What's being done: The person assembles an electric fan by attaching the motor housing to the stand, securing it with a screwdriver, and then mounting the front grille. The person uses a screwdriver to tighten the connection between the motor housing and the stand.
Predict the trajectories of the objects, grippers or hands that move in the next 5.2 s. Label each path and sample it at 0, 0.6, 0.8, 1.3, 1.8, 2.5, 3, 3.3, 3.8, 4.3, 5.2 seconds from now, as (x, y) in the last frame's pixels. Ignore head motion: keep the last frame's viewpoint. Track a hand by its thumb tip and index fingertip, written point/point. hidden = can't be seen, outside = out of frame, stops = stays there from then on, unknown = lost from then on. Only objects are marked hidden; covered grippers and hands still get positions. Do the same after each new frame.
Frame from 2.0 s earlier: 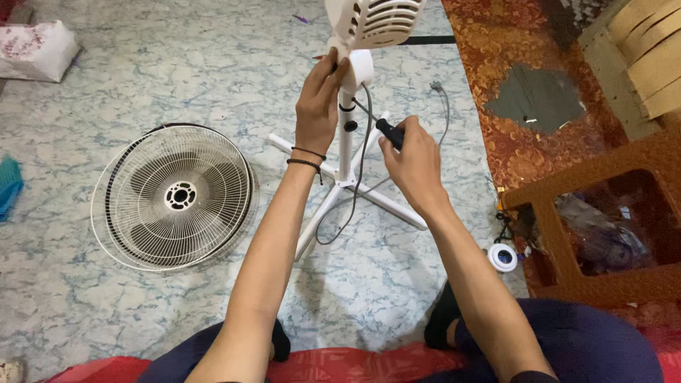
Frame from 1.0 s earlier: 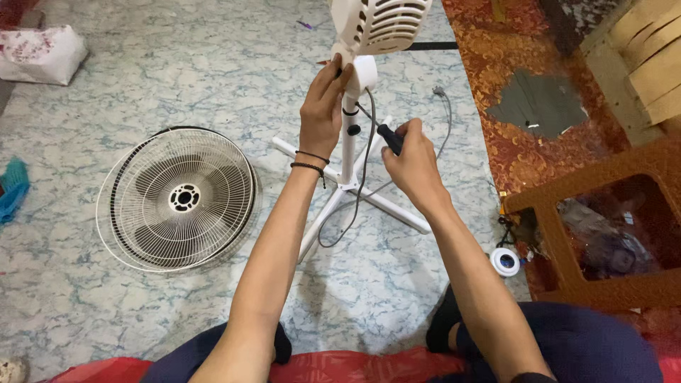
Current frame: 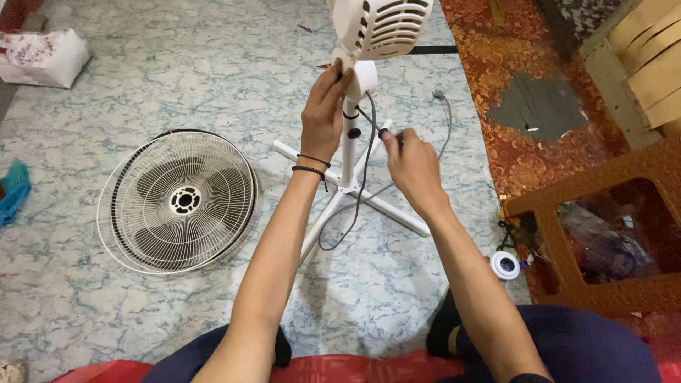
right hand: (386, 133)/(395, 142) (379, 142)/(396, 141) (384, 147)/(402, 134) (376, 151)/(398, 138) (386, 130)/(398, 147) (377, 146)/(401, 134) (386, 134)/(398, 136) (385, 141)/(401, 139) (378, 144)/(395, 140) (387, 136)/(387, 154) (381, 135)/(388, 149)

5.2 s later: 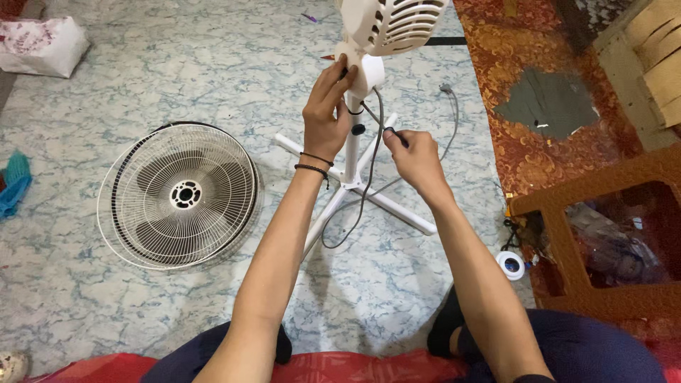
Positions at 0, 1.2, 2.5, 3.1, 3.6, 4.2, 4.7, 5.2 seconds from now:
black-handled screwdriver: (388, 132) (405, 160) (367, 247) (356, 255) (355, 255) (353, 263) stops
white fan motor housing: (392, 20) (392, 20) (392, 20) (392, 20) (392, 20) (392, 20) (386, 8) (399, 4)
left hand: (337, 101)/(355, 66) (354, 148)/(338, 117) (328, 238)/(325, 230) (336, 262)/(332, 253) (329, 254)/(329, 253) (333, 196)/(325, 180) (358, 123)/(351, 90) (356, 118)/(355, 102)
right hand: (387, 133)/(394, 147) (405, 162)/(403, 175) (366, 259)/(377, 253) (354, 269)/(367, 257) (353, 265)/(367, 254) (401, 175)/(405, 168) (351, 91)/(377, 57) (366, 98)/(372, 64)

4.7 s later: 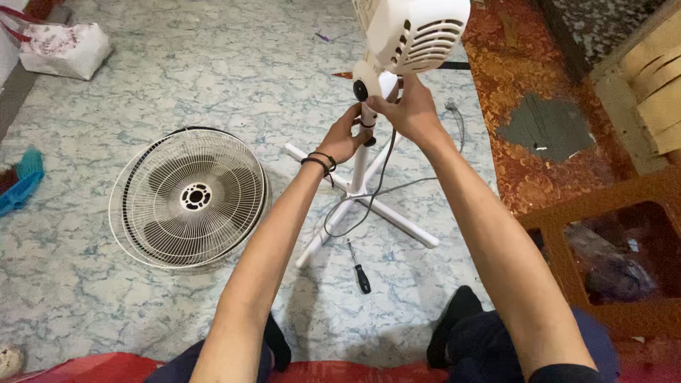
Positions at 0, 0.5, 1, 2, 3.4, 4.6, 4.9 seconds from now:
white fan motor housing: (413, 29) (422, 27) (417, 20) outside outside stops
white wire fan grille: (196, 197) (196, 197) (196, 197) (196, 197) (196, 197) (196, 197) (197, 182)
left hand: (371, 134)/(365, 103) (369, 129)/(368, 115) (373, 131)/(366, 123) (377, 131)/(369, 112) (279, 158)/(278, 146) (240, 237)/(227, 234) (232, 248)/(226, 236)
right hand: (368, 104)/(392, 74) (382, 110)/(388, 80) (390, 108)/(389, 64) (366, 92)/(381, 56) (387, 165)/(407, 162) (264, 213)/(269, 217) (254, 208)/(270, 179)

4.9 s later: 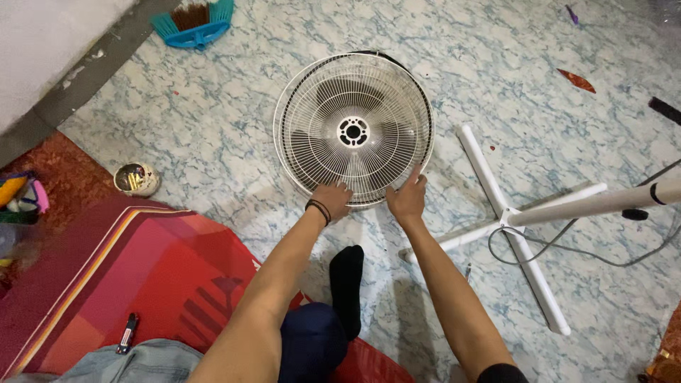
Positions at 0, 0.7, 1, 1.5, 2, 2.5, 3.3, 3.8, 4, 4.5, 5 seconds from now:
white wire fan grille: (353, 132) (355, 141) (359, 146) (403, 117) (581, 20) outside hidden outside outside outside outside
left hand: (347, 212)/(346, 196) (336, 210)/(336, 198) (332, 203)/(335, 200) (357, 193)/(359, 191) (442, 194)/(447, 186) (566, 274)/(574, 269) outside outside (675, 354)/outside (674, 306)/outside (668, 294)/outside
right hand: (389, 188)/(420, 167) (394, 202)/(385, 199) (401, 204)/(394, 201) (450, 195)/(442, 189) (581, 213)/(581, 197) outside outside outside outside outside outside

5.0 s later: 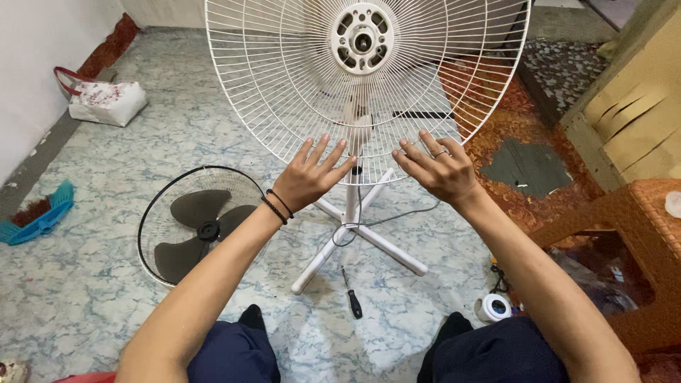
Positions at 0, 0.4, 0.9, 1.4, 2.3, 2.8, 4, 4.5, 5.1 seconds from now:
right hand: (405, 161)/(395, 152) (404, 159)/(394, 153) (406, 159)/(394, 152) (401, 161)/(397, 148) (404, 157)/(399, 144) (407, 155)/(400, 143) (410, 158)/(402, 146) (408, 157)/(400, 146) (374, 106)/(388, 61)

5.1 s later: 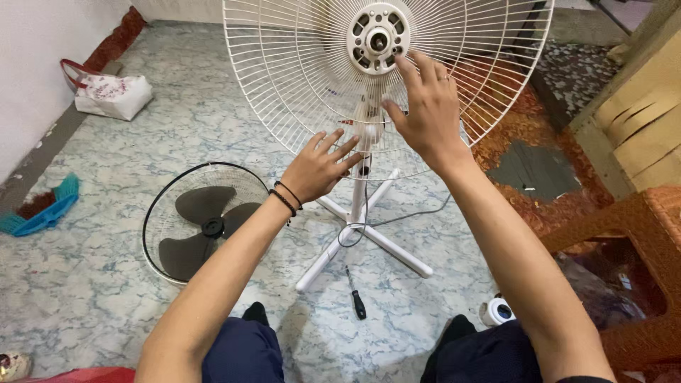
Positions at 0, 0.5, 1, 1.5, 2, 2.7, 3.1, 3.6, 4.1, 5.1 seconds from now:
white wire fan grille: (379, 38) (378, 43) (372, 51) (363, 58) stops
white plastic ring nut: hidden hidden hidden hidden outside outside outside outside (420, 83) (345, 46)
left hand: (345, 173)/(362, 154) (345, 177)/(363, 157) (362, 134)/(360, 108) (399, 116)/(400, 100) (556, 176)/(562, 160) (634, 252)/(642, 235) (656, 256)/(668, 234) (625, 250)/(639, 230) (363, 96)/(368, 74) (355, 85)/(351, 49)
right hand: (384, 103)/(400, 58) (377, 82)/(395, 39) (368, 86)/(389, 48) (407, 99)/(411, 65) (590, 141)/(600, 129) (680, 248)/outside outside (673, 159)/outside (416, 109)/(432, 58) (372, 79)/(379, 37)

